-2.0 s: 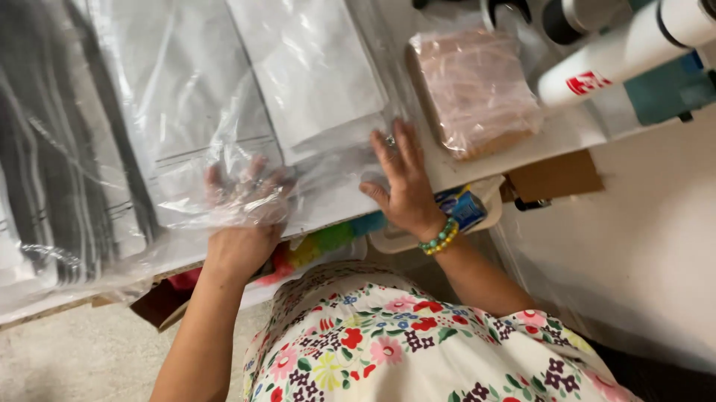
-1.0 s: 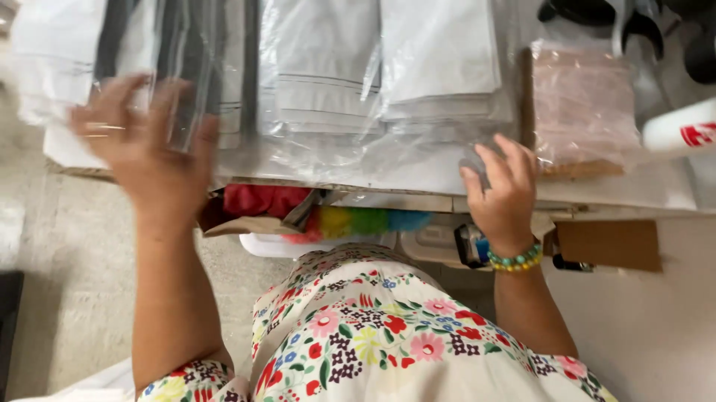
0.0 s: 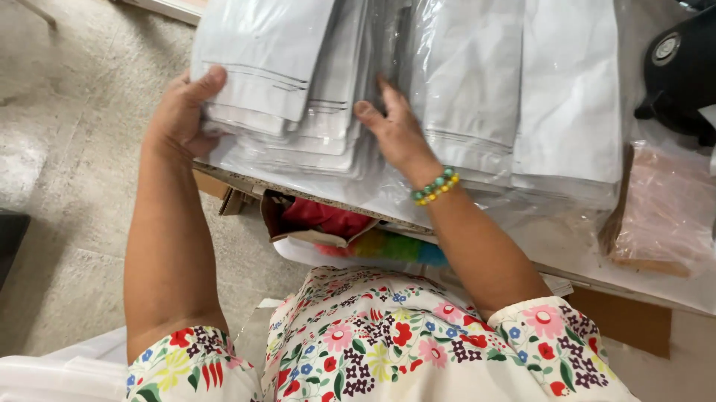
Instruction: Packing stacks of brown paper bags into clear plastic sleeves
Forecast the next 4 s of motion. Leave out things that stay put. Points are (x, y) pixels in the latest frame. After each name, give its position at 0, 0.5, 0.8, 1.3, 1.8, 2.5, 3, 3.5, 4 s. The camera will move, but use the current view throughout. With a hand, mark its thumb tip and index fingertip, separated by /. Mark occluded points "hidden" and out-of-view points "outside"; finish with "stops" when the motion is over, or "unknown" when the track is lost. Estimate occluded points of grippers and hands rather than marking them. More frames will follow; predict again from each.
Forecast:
plastic sleeve of fanned white pouches: (289, 61) (339, 57) (331, 78) (308, 79) (315, 79) (319, 89) (327, 76) (309, 78) (338, 75)
left hand: (229, 71)/(218, 75) (291, 109)/(306, 92) (269, 121)/(255, 96) (322, 117)/(318, 77) (290, 62)/(250, 59) (281, 54)/(258, 54) (265, 63)/(249, 60) (233, 69)/(240, 76) (237, 74)/(260, 78)
right hand: (358, 103)/(381, 76) (428, 95)/(421, 83) (402, 126)/(429, 91) (391, 154)/(399, 109) (363, 123)/(384, 86) (371, 119)/(387, 79) (353, 109)/(368, 70) (368, 116)/(385, 95) (321, 112)/(365, 28)

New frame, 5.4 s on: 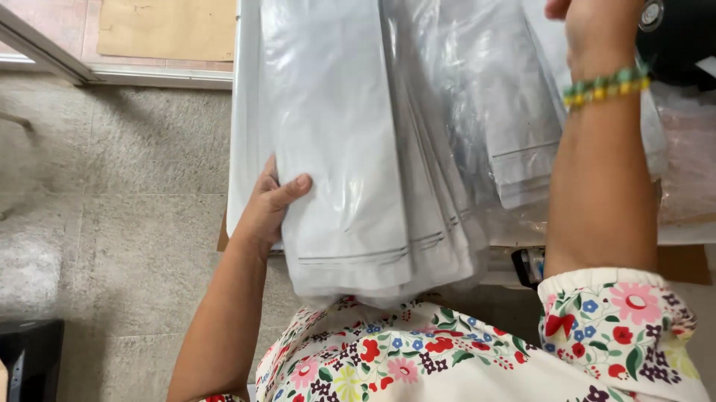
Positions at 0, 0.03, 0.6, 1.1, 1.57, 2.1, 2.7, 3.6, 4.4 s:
plastic sleeve of fanned white pouches: (358, 140) (355, 150) (393, 148) (377, 152) (368, 145) (362, 143) (368, 139) (414, 142) (427, 142)
plastic sleeve with two flat stacks of white pouches: (531, 89) (531, 89) (531, 89) (531, 89) (531, 89) (531, 89) (531, 89) (550, 119) (534, 104)
left hand: (311, 173)/(304, 152) (310, 169)/(304, 151) (363, 170)/(332, 142) (340, 175)/(330, 151) (317, 195)/(283, 159) (297, 165)/(260, 137) (388, 260)/(391, 214) (452, 270)/(452, 229) (512, 212)/(527, 176)
right hand: outside outside (487, 235)/(475, 177) (457, 250)/(463, 187) (491, 259)/(505, 247) (440, 261)/(449, 239) (477, 250)/(477, 247) (602, 134)/(642, 110) (613, 174)/(614, 181)

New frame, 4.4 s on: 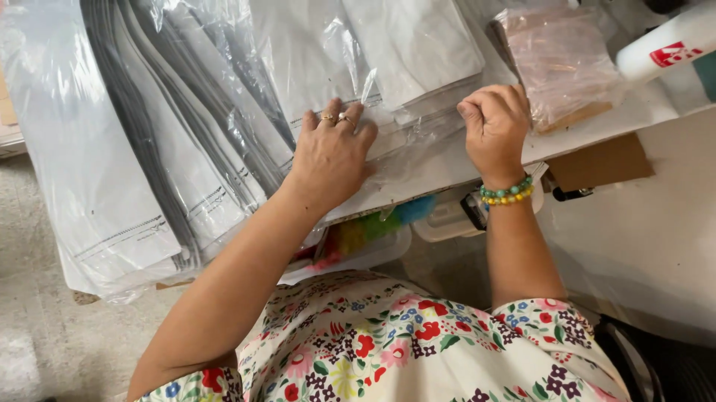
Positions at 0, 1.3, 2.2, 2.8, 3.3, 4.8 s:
plastic sleeve with two flat stacks of white pouches: (358, 50) (354, 26) (358, 36) (367, 34) (365, 45) (362, 43)
left hand: (373, 173)/(371, 130) (391, 159)/(383, 156) (383, 150)/(380, 151) (383, 147)/(379, 148) (392, 158)/(387, 162) (375, 161)/(366, 170)
right hand: (458, 102)/(464, 108) (380, 106)/(386, 82) (378, 104)/(425, 22) (409, 77)/(390, 63) (406, 164)/(404, 138) (418, 50)/(458, 9)

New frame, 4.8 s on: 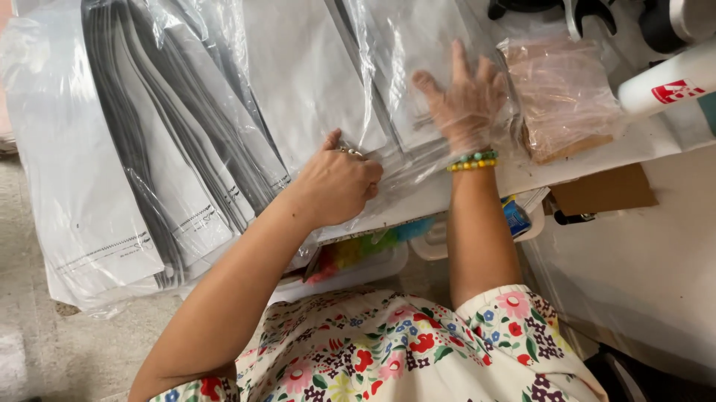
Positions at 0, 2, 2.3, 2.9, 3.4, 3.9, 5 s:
plastic sleeve with two flat stacks of white pouches: (364, 67) (359, 110) (363, 52) (368, 52) (382, 54) (384, 52) (364, 39)
right hand: (419, 76)/(462, 37) (423, 188)/(427, 195) (415, 157)/(425, 163) (416, 156)/(420, 156) (420, 157)/(423, 160) (393, 175)/(415, 148) (371, 150)/(378, 150)

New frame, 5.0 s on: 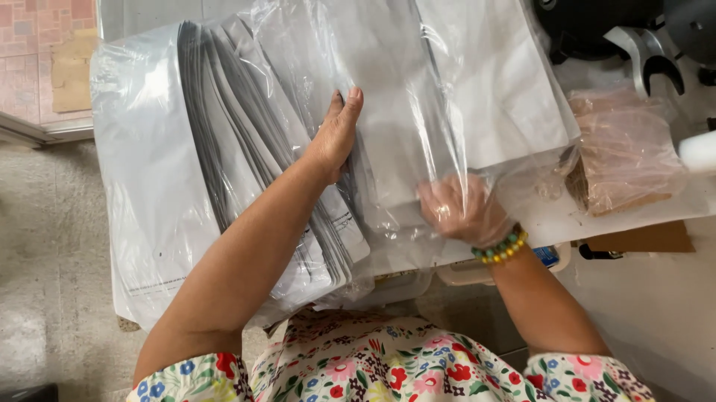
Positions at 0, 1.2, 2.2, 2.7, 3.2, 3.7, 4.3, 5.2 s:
plastic sleeve with two flat stacks of white pouches: (436, 89) (445, 97) (432, 126) (432, 87) (432, 85) (431, 93) (429, 87) (423, 101)
left hand: (362, 81)/(339, 95) (502, 191)/(521, 120) (501, 108)/(494, 109) outside outside outside (520, 167)/(514, 113) (434, 270)/(450, 192)
right hand: (428, 192)/(433, 192) (537, 163)/(584, 136) (554, 149)/(561, 134) (559, 151)/(569, 123) (547, 185)/(562, 138) (557, 183)/(545, 137) (539, 164)/(533, 128) (475, 206)/(511, 136)

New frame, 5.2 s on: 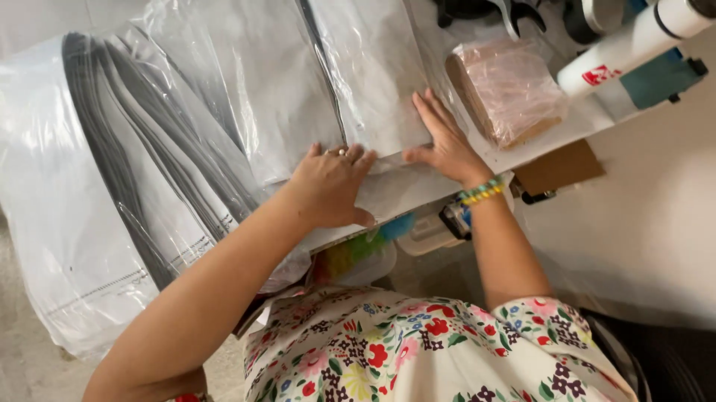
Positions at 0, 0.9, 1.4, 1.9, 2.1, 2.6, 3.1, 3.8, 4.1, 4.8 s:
plastic sleeve with two flat stacks of white pouches: (324, 73) (344, 79) (335, 72) (332, 71) (333, 71) (345, 63) (340, 70) (331, 74) (338, 72) (339, 73)
left hand: (373, 227)/(372, 153) (399, 170)/(395, 160) (406, 159)/(403, 166) (409, 197)/(412, 199) (415, 228)/(407, 230) (418, 184)/(427, 146) (406, 154)/(401, 126) (385, 133)/(389, 110) (415, 151)/(410, 152) (426, 179)/(402, 116)
right hand: (397, 161)/(415, 93) (432, 151)/(430, 151) (381, 169)/(374, 160) (355, 158)/(368, 118) (371, 166)/(388, 113) (412, 207)/(413, 181) (445, 99)/(448, 88) (453, 97)/(452, 104) (461, 97)/(458, 112) (467, 103)/(464, 109)

